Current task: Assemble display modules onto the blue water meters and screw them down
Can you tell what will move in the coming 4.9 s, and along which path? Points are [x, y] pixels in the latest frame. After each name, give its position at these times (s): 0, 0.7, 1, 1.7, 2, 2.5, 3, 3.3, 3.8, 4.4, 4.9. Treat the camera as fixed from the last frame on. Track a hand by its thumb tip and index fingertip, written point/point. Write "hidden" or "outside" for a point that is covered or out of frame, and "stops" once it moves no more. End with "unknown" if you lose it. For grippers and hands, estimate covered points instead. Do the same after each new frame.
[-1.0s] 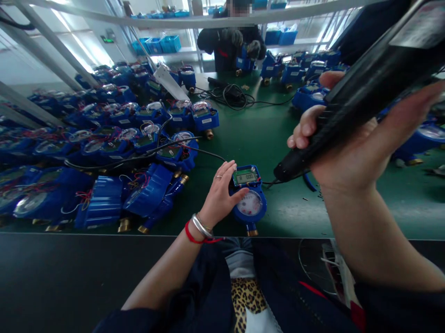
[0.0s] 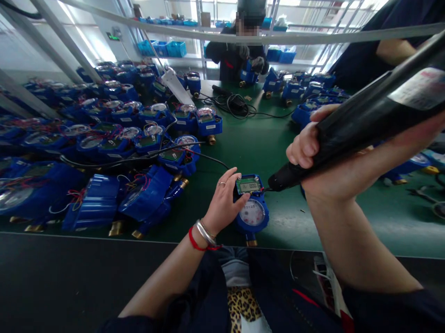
black electric screwdriver: [351, 125] [337, 128] [331, 129] [361, 130] [297, 162] [281, 173] [286, 175] stops
left hand: [247, 194]/[243, 177] [247, 193]/[243, 176] [247, 193]/[244, 176] [247, 193]/[243, 176] [247, 194]/[243, 177] [248, 194]/[242, 176] [240, 197]/[239, 174] [230, 184]/[236, 176] [229, 179]/[233, 180] [229, 178]/[231, 180] [228, 181]/[230, 183]

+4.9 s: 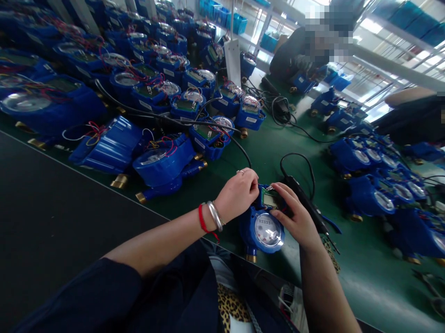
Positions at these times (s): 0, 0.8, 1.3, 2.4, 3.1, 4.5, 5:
left hand: [255, 185]/[258, 188] [255, 186]/[259, 187] [254, 189]/[258, 192] [269, 205]/[277, 202] [270, 205]/[277, 201] [278, 212]/[276, 205] [273, 210]/[278, 205]
right hand: [271, 211]/[273, 185] [265, 208]/[268, 186] [266, 208]/[269, 185] [298, 196]/[287, 176] [294, 203]/[288, 185] [356, 290]/[350, 280] unknown

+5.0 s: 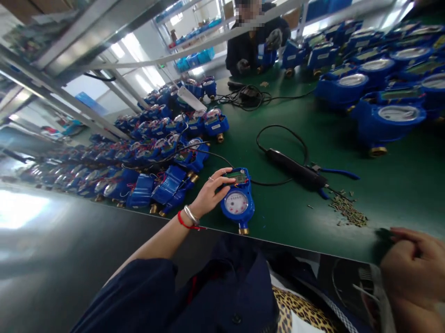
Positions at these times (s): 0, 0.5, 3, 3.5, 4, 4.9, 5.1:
black electric screwdriver: [296, 170] [296, 170] [296, 170] [296, 170] [287, 165] [353, 154] [381, 150]

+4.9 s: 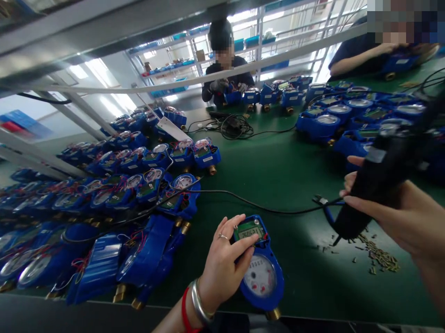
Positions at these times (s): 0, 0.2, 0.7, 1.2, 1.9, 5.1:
black electric screwdriver: [376, 194] [410, 192] outside [365, 203] [354, 218] hidden

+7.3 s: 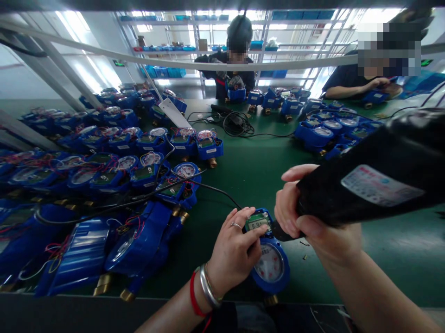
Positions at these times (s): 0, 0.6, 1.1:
black electric screwdriver: hidden [338, 185] [374, 185]

